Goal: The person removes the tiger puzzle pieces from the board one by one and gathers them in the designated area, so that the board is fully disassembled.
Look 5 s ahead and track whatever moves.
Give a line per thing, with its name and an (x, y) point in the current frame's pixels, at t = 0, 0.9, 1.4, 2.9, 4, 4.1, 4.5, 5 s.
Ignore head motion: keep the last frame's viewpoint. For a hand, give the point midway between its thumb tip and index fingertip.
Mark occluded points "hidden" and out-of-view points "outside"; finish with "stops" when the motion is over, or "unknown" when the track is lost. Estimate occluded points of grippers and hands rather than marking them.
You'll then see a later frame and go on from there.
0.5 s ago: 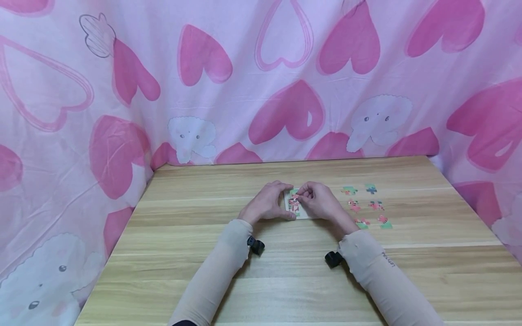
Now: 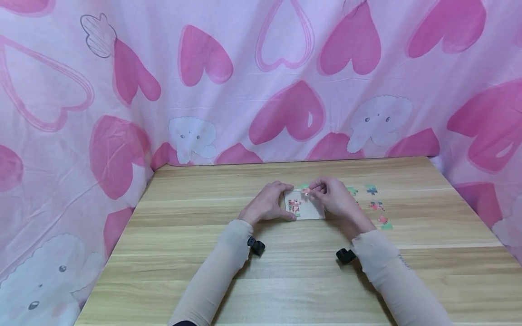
green and orange puzzle piece: (306, 191) (334, 183) (331, 191) (331, 193) hidden hidden (331, 191) (331, 191)
right hand: (312, 192) (341, 185) (338, 192) (337, 193) (301, 199) (300, 201) stops

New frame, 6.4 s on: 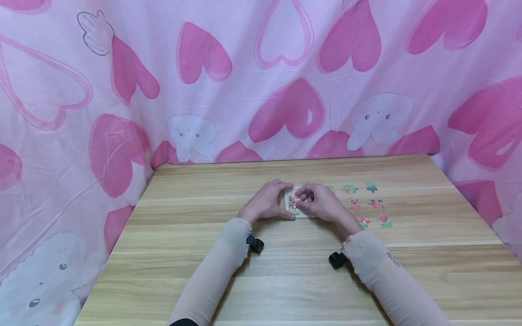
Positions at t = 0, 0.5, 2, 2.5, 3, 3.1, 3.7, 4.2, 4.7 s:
orange striped puzzle piece: (294, 201) (296, 199) (340, 187) (333, 201) stops
right hand: (298, 203) (301, 201) (344, 189) (337, 203) stops

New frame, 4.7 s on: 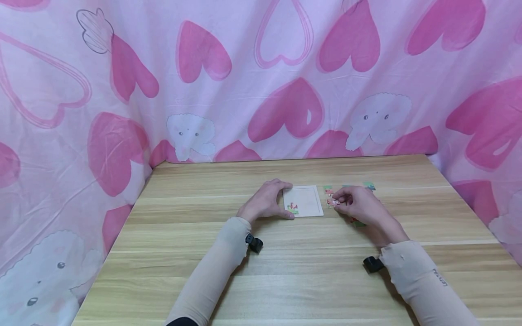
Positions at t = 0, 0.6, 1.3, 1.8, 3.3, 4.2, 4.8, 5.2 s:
right hand: (336, 205) (332, 202) (318, 185) (308, 189) (295, 209) (295, 210) (296, 210) (300, 206)

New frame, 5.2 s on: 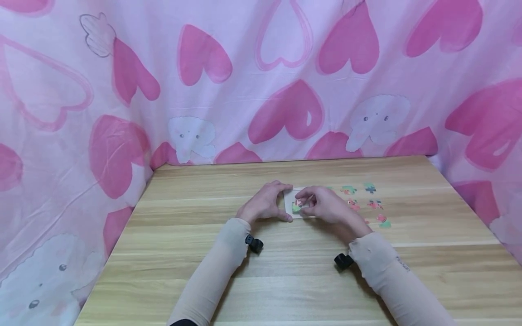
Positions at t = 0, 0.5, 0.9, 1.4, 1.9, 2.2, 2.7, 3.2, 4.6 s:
green-bottomed corner puzzle piece: (298, 206) (319, 188) (334, 184) (340, 188) (338, 213) (336, 220) stops
right hand: (300, 207) (322, 190) (338, 185) (343, 190) (342, 215) (340, 221) stops

